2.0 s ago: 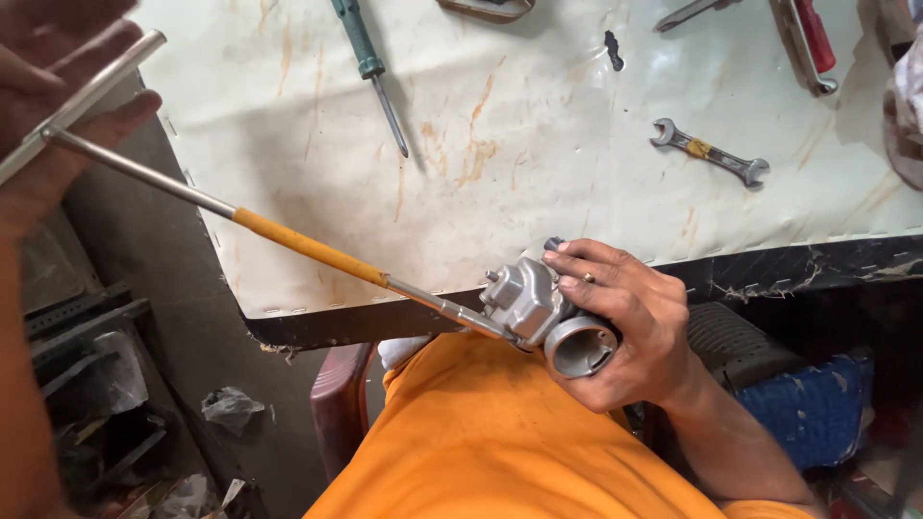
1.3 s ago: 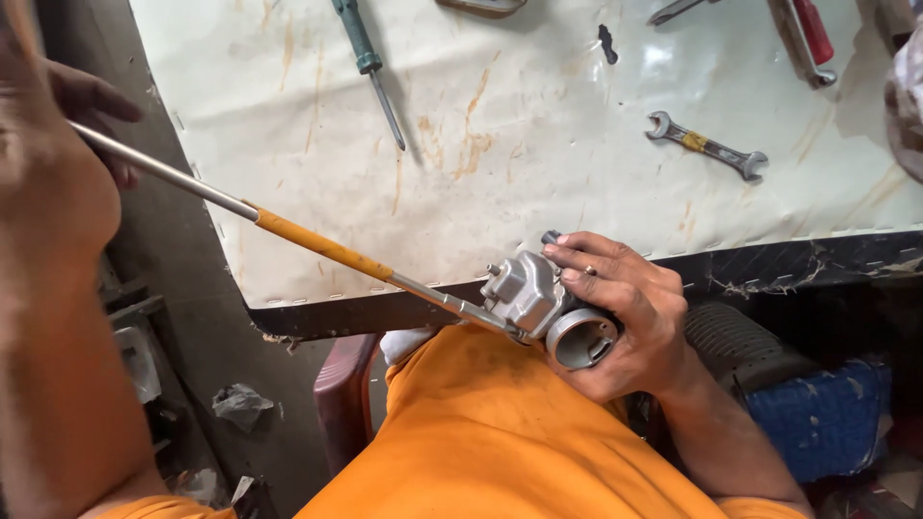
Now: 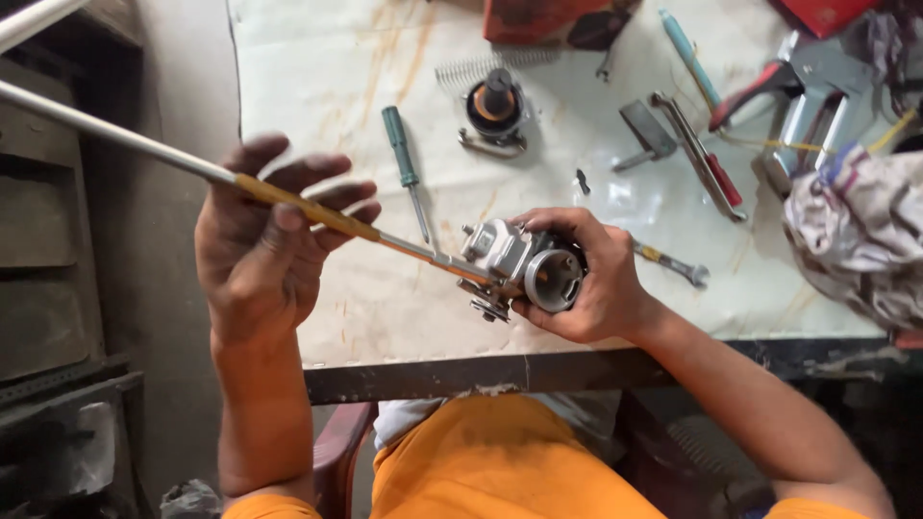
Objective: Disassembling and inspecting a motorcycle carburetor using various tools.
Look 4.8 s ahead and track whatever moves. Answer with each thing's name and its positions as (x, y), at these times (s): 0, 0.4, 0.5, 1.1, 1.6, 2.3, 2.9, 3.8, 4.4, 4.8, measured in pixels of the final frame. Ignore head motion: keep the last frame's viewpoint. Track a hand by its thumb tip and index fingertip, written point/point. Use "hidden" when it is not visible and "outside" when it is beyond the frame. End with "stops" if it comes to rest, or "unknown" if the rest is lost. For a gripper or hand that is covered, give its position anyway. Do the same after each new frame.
T-handle driver with yellow sleeve: (277, 196) (249, 248) (255, 244) (260, 262) (250, 240) (277, 225) (251, 237) (236, 253) (261, 215) (250, 242)
left hand: (287, 205)/(277, 141) (282, 270)/(273, 232) (286, 272)/(271, 223) (316, 272)/(273, 239) (337, 264)/(297, 227) (355, 261)/(292, 199) (351, 264)/(309, 229) (317, 273)/(297, 239) (348, 254)/(324, 227) (348, 268)/(326, 242)

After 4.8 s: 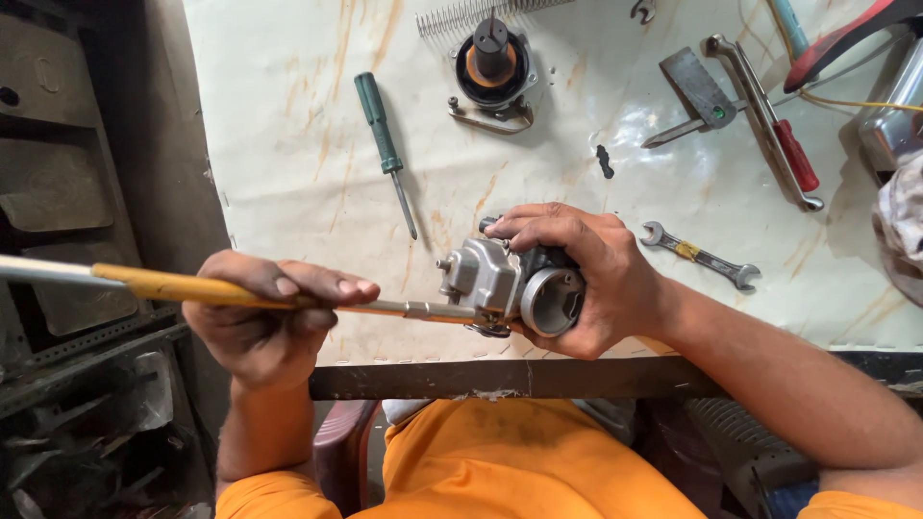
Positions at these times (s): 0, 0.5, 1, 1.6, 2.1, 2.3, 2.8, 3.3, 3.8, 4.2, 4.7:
T-handle driver with yellow sleeve: (187, 288) (205, 238) (196, 204) (214, 218) (218, 224) (220, 228) (228, 234) (225, 235) (224, 263) (208, 263) (206, 297)
left hand: (311, 305)/(283, 277) (294, 268)/(296, 245) (264, 227)/(270, 214) (287, 230)/(270, 190) (295, 239)/(279, 209) (298, 241)/(282, 207) (305, 244)/(288, 212) (302, 247)/(284, 218) (315, 271)/(316, 245) (316, 277)/(320, 255) (335, 285)/(328, 280)
right hand: (517, 318)/(519, 243) (517, 320)/(519, 245) (515, 327)/(524, 223) (530, 334)/(503, 251) (533, 334)/(505, 252) stops

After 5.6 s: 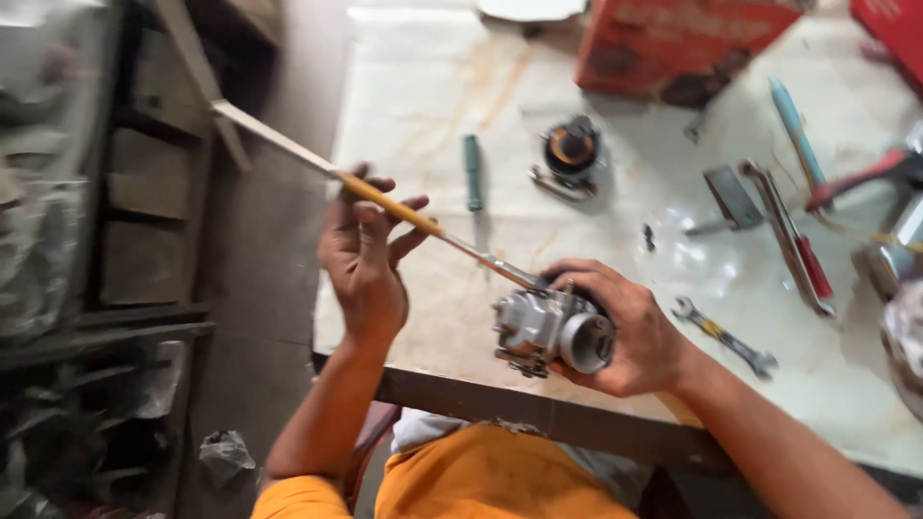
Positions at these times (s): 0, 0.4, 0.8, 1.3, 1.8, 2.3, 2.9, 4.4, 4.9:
T-handle driver with yellow sleeve: (378, 199) (367, 210) (365, 222) (361, 243) (365, 256) (355, 278) (308, 358) (315, 359) (315, 363)
silver metal carburetor: (552, 329) (551, 335) (550, 342) (552, 351) (542, 362) (534, 385) (543, 391) (568, 392) (573, 396)
left hand: (382, 208)/(352, 166) (324, 196)/(205, 171) (322, 187)/(156, 160) (212, 188)/(134, 166) (182, 173)/(193, 187) (163, 202)/(197, 196) (126, 344)/(164, 355) (106, 254)/(113, 326) (118, 322)/(118, 349)
right hand: (554, 371)/(554, 291) (557, 374)/(557, 298) (562, 375)/(562, 301) (563, 389)/(560, 315) (548, 403)/(548, 328) (533, 419)/(549, 347) (560, 418)/(553, 352) (586, 434)/(552, 341) (598, 439)/(559, 347)

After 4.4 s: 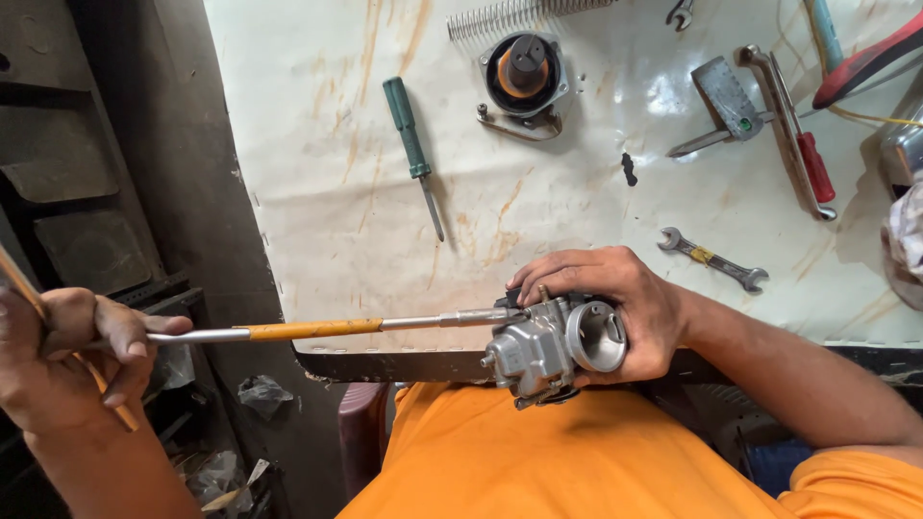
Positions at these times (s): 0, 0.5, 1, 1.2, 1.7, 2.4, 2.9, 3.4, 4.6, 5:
T-handle driver with yellow sleeve: (293, 330) (284, 354) (276, 367) (284, 358) (287, 344) (293, 267) (274, 232) (292, 248) (274, 247) (286, 256)
silver metal carburetor: (554, 345) (560, 347) (558, 340) (557, 340) (548, 340) (546, 315) (545, 302) stops
left hand: outside/(54, 366) (30, 394)/(52, 414) (4, 447)/(7, 449) (67, 444)/(69, 447) (33, 376)/(41, 383) (233, 277)/(195, 227) (352, 247)/(344, 228) (360, 262)/(354, 212) (382, 268)/(354, 249) (357, 268)/(348, 234)
right hand: (578, 380)/(529, 296) (592, 385)/(538, 298) (578, 369)/(539, 294) (577, 371)/(540, 296) (571, 350)/(542, 295) (556, 348)/(545, 274) (550, 331)/(547, 258) (549, 331)/(545, 256) (553, 339)/(544, 267) (553, 338)/(544, 261)

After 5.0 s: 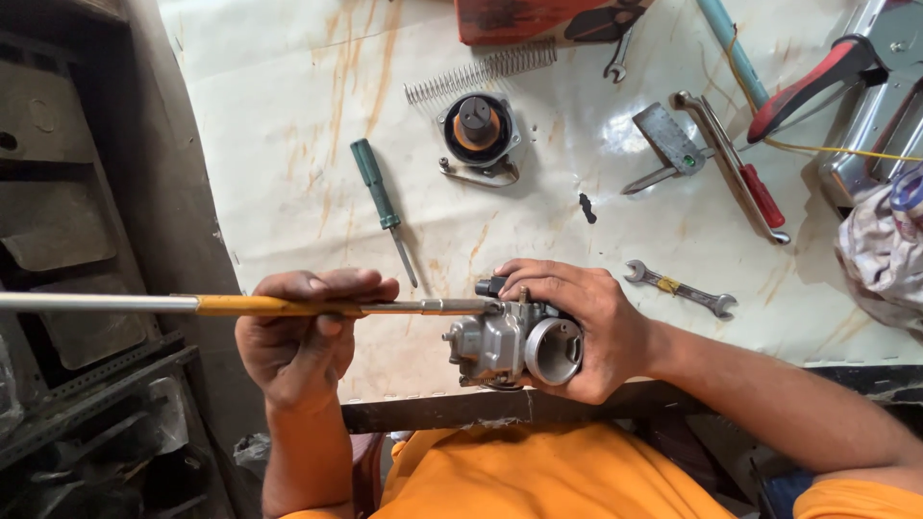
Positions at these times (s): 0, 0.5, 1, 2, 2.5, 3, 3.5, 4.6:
T-handle driver with yellow sleeve: (260, 306) (262, 318) (253, 322) (243, 313) (237, 303) (242, 306) (241, 313) (251, 273)
left hand: (329, 313)/(319, 282) (336, 326)/(328, 306) (343, 320)/(334, 306) (350, 321)/(346, 298) (349, 319)/(345, 280) (366, 310)/(349, 292) (375, 311)/(352, 294) (305, 241)/(329, 253)

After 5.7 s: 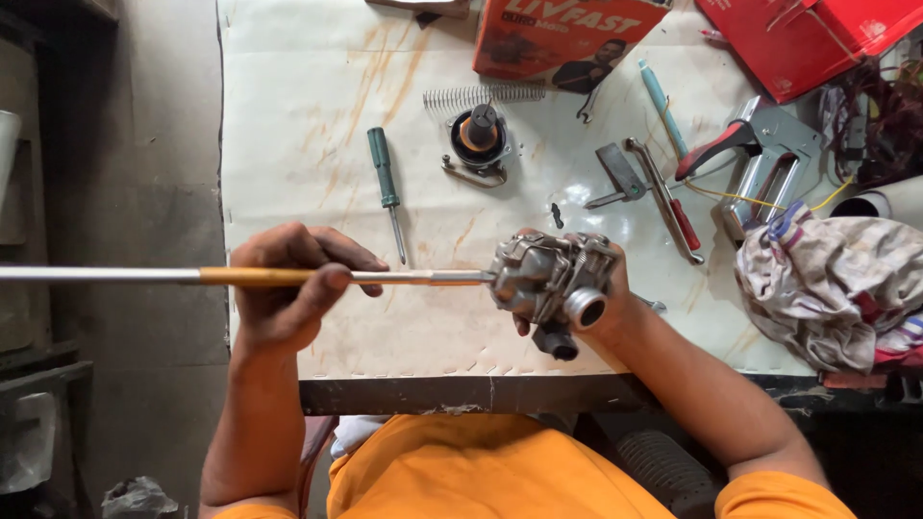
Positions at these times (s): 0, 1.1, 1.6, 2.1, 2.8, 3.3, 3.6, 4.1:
T-handle driver with yellow sleeve: (260, 275) (273, 320) (289, 334) (293, 326) (376, 243) (388, 233) (392, 241) (334, 279)
silver metal carburetor: (552, 284) (535, 288) (534, 284) (533, 283) (620, 202) (594, 211) (582, 217) (572, 237)
left hand: (340, 270)/(318, 288) (367, 296)/(328, 294) (390, 308)/(354, 323) (391, 301)/(353, 315) (424, 238)/(422, 253) (270, 202)/(244, 206) (258, 204)/(242, 220) (193, 286)/(217, 308)
right hand: (586, 232)/(517, 235) (581, 246)/(505, 247) (581, 229)/(507, 249) (582, 232)/(516, 240) (697, 187)/(624, 152) (664, 187)/(595, 164) (655, 189)/(586, 164) (629, 194)/(551, 189)

